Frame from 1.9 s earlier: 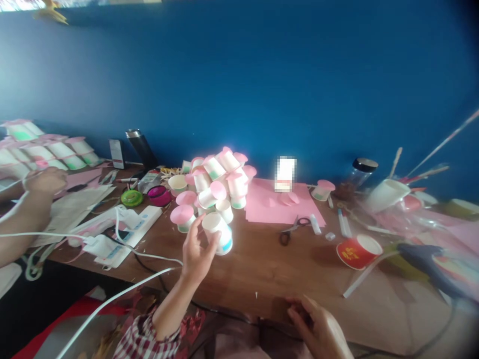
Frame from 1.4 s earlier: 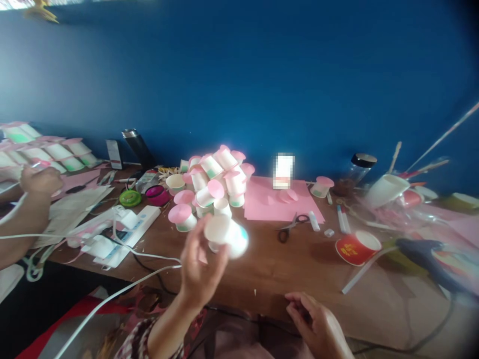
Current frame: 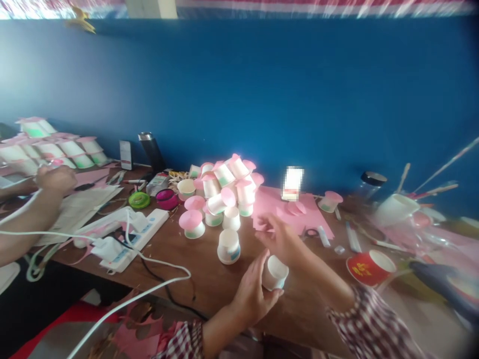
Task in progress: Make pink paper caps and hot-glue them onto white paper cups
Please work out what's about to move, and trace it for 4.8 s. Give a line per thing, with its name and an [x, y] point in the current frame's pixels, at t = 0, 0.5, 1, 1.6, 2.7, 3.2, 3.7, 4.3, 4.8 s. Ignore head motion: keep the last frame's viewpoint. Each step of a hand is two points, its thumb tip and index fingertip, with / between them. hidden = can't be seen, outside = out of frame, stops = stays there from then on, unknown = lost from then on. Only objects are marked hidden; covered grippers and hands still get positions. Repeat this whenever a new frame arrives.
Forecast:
white paper cup with blue print: [275, 273] [275, 273] [275, 274] [274, 275] [276, 273] hidden hidden [281, 232] [284, 236]
stack of white paper cups with blue print: [229, 246] [229, 246] [229, 246] [229, 246] [229, 246] [211, 241] stops
pink-capped white cup with green print: [222, 201] [222, 201] [217, 199] [211, 197] stops
left hand: [275, 289]/[267, 253] [276, 289]/[270, 255] [275, 289]/[271, 256] [275, 289]/[272, 261] [276, 287]/[270, 258] [271, 289]/[271, 269] unknown
right hand: [259, 234]/[258, 220] [230, 215]/[235, 209] unknown

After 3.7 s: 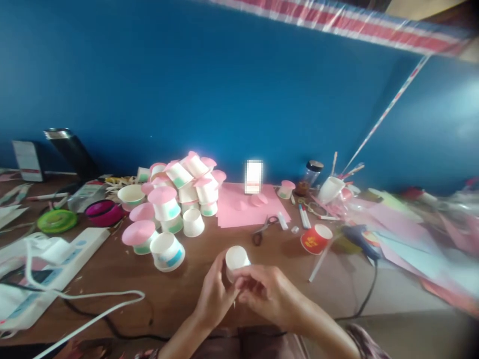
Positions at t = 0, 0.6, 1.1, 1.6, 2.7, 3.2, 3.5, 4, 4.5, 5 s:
white paper cup with blue print: hidden [243, 226] [247, 229] [248, 229] [246, 227] [248, 228] [249, 229] [251, 230] [252, 233] [254, 242]
blue hot glue gun: [363, 240] [363, 240] [363, 240] [372, 237] outside [457, 259] [415, 247] [332, 241] [305, 241] [300, 248]
right hand: [243, 296]/[233, 279] [340, 281]/[333, 271] [363, 246]/[366, 241] [374, 245]/[378, 245] outside/[464, 305] [441, 267]/[439, 280] [414, 260]/[401, 261] [336, 259]/[323, 254] [311, 258]/[294, 254] [308, 263]/[291, 264]

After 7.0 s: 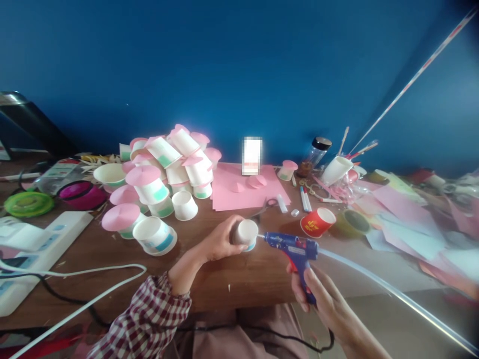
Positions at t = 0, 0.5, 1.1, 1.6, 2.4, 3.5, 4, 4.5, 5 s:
blue hot glue gun: [294, 250] [293, 251] [293, 250] [293, 251] [295, 251] [298, 251] [292, 247] [294, 243] [307, 241]
left hand: [247, 248]/[247, 223] [248, 248]/[248, 224] [247, 248]/[247, 223] [247, 248]/[247, 224] [248, 248]/[248, 224] [246, 239]/[246, 219] [243, 237]/[247, 220] [246, 237]/[247, 219] [251, 240]/[248, 217]
right hand: [304, 267]/[290, 273] [301, 270]/[292, 278] [302, 269]/[293, 279] [302, 272]/[299, 291] [304, 267]/[296, 279] [303, 270]/[306, 294] [299, 263]/[300, 288] [309, 249]/[293, 265] [316, 257]/[294, 257]

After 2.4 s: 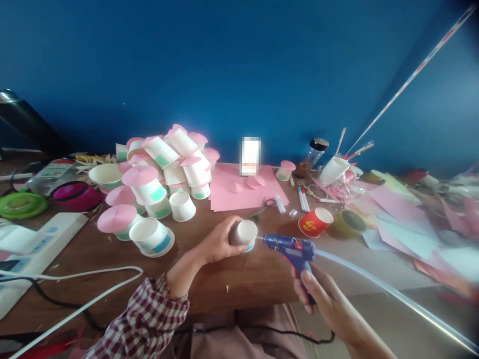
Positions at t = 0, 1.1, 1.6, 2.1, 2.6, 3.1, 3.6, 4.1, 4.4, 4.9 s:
white paper cup with blue print: [245, 235] [244, 230] [247, 231] [247, 231] [248, 232] [249, 233] [250, 233] [251, 233] [248, 227] [243, 221]
blue hot glue gun: [293, 251] [296, 251] [290, 247] [293, 243] [306, 241] [297, 244] [301, 241] [300, 241] [330, 234] [363, 222]
left hand: [247, 248]/[246, 224] [245, 240]/[244, 219] [241, 237]/[245, 220] [244, 237]/[245, 219] [249, 241]/[246, 218] [250, 240]/[249, 221] [250, 240]/[249, 222] [250, 239]/[249, 220] [248, 235]/[242, 215] [243, 229]/[236, 211]
right hand: [302, 267]/[294, 279] [301, 270]/[304, 294] [297, 263]/[298, 288] [306, 249]/[291, 265] [314, 257]/[292, 257] [303, 260]/[283, 259] [306, 257]/[286, 258] [308, 255]/[288, 255] [335, 254]/[329, 242] [365, 234]/[373, 223]

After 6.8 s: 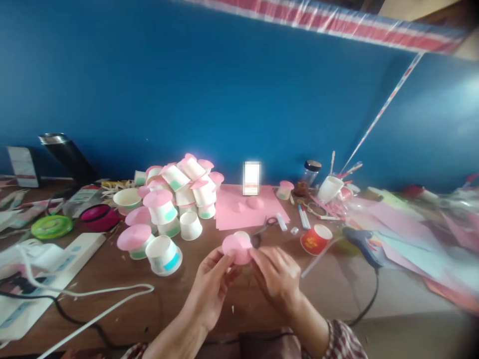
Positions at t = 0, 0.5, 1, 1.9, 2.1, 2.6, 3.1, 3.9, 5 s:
pink paper cap: [237, 246] [245, 254] [240, 237] [240, 241] [240, 241] [241, 242] [241, 241] stops
left hand: [233, 251]/[234, 250] [248, 247]/[250, 240] [235, 229]/[229, 224] [236, 232]/[232, 229] [238, 235]/[233, 229] [238, 236]/[232, 230] [238, 236]/[233, 230] [235, 234]/[231, 230] [244, 245]/[234, 229]
right hand: [256, 262]/[249, 252] [254, 241]/[251, 245] [248, 228]/[249, 229] [248, 234]/[249, 233] [248, 234]/[250, 232] [252, 233]/[251, 235] [247, 240]/[248, 234] [250, 237]/[249, 235] [245, 244]/[248, 234]

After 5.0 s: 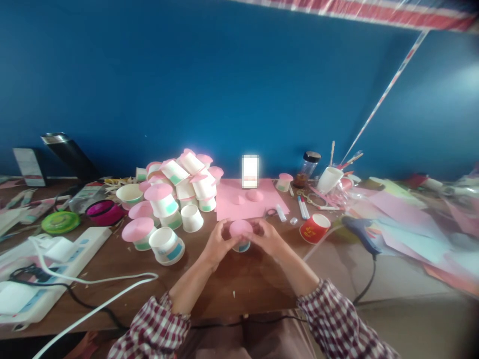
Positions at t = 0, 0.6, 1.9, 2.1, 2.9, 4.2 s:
white paper cup with blue print: [241, 242] [240, 243] [225, 238] [217, 261] [200, 275] [204, 232]
pink paper cap: [241, 228] [241, 229] [220, 230] [211, 255] [199, 269] [203, 222]
white paper cup with green print: [192, 217] [192, 217] [192, 217] [192, 217] [204, 221] [259, 230]
left hand: [243, 234]/[233, 220] [241, 235]/[232, 219] [227, 244]/[216, 226] [215, 268]/[202, 246] [202, 282]/[191, 260] [221, 247]/[224, 232]
right hand: [244, 234]/[247, 224] [243, 233]/[247, 224] [266, 254]/[263, 258] [253, 231]/[251, 228] [206, 223]/[208, 207] [271, 226]/[266, 213]

